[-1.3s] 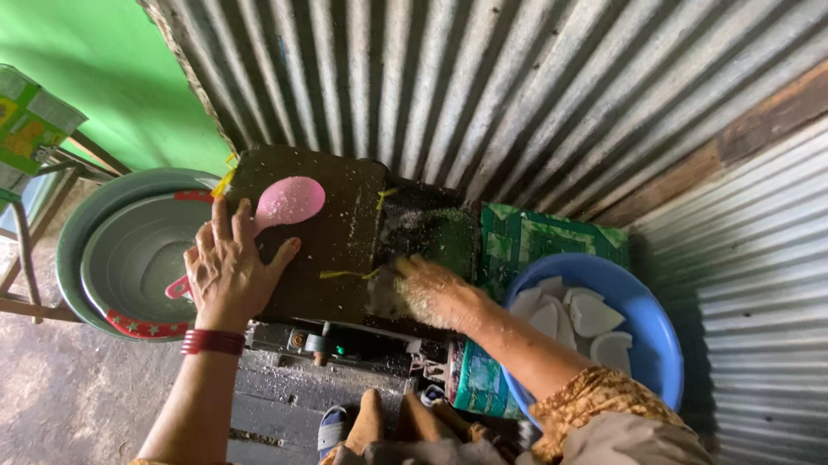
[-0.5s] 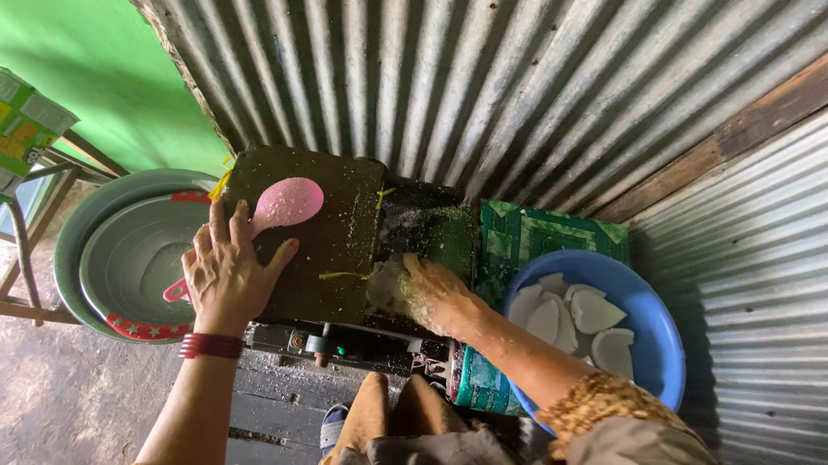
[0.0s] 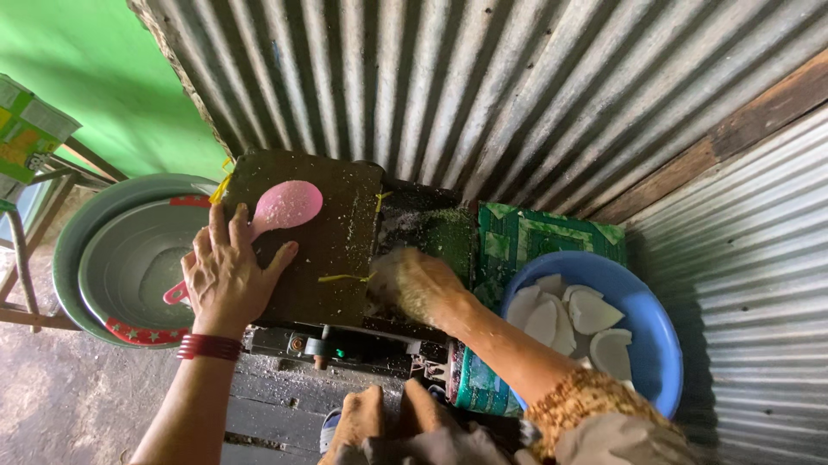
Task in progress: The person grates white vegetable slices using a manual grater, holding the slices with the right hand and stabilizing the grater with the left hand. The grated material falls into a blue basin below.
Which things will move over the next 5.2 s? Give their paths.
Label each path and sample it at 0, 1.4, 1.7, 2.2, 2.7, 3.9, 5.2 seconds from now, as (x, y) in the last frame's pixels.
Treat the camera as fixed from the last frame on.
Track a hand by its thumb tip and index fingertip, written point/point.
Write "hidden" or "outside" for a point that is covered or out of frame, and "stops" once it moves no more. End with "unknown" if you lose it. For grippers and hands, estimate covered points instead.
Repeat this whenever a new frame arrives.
white coconut piece: (386, 280) (400, 234) (406, 259) (386, 283) (385, 279) hidden hidden
right hand: (402, 279)/(399, 276) (415, 258)/(403, 232) (432, 264)/(412, 243) (403, 294)/(398, 281) (414, 285)/(408, 278) (405, 288)/(402, 282) (395, 277)/(388, 280)

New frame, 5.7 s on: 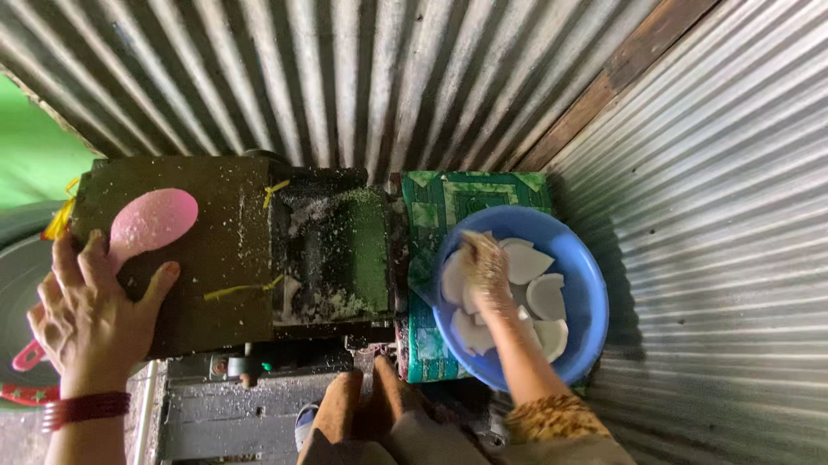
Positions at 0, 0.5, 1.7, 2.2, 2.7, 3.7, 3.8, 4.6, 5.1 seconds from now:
white coconut piece: (454, 276) (457, 267) (306, 274) (301, 271) (303, 273) (305, 272) (305, 272) (300, 282) (308, 277)
right hand: (446, 258)/(444, 250) (459, 301)/(458, 273) (364, 277)/(349, 261) (352, 280)/(341, 266) (341, 276)/(332, 266) (344, 270)/(338, 262) (343, 270)/(331, 257) (316, 266)/(317, 271) (335, 271)/(339, 272)

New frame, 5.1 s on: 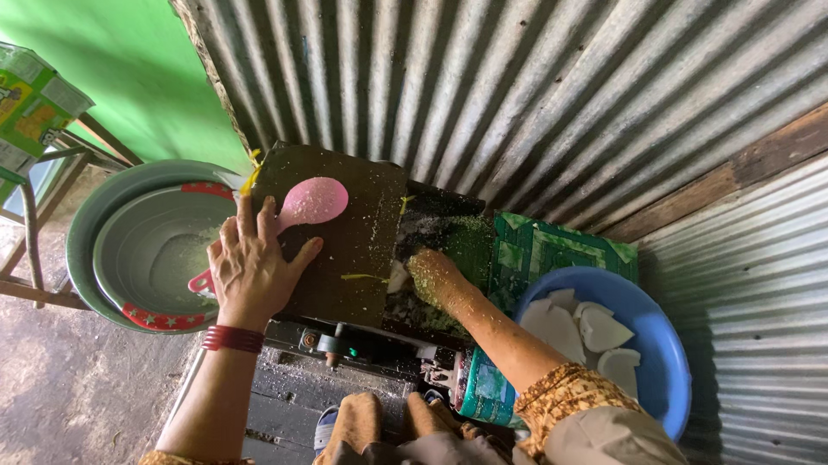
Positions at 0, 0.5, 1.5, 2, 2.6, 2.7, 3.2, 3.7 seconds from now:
large white coconut piece: (554, 331) (554, 331) (554, 331) (555, 331) (584, 303) (519, 292) (424, 254) (422, 259)
left hand: (319, 244)/(267, 197) (320, 243)/(266, 196) (320, 239)/(269, 192) (320, 238)/(268, 192) (319, 244)/(268, 198) (318, 245)/(267, 198) (308, 238)/(271, 199) (298, 231)/(284, 199)
right hand: (417, 276)/(419, 278) (410, 281)/(410, 281) (552, 321)/(564, 315) (558, 335)/(566, 325) (591, 291)/(586, 276) (503, 286)/(494, 269) (414, 281)/(418, 227) (421, 287)/(417, 234)

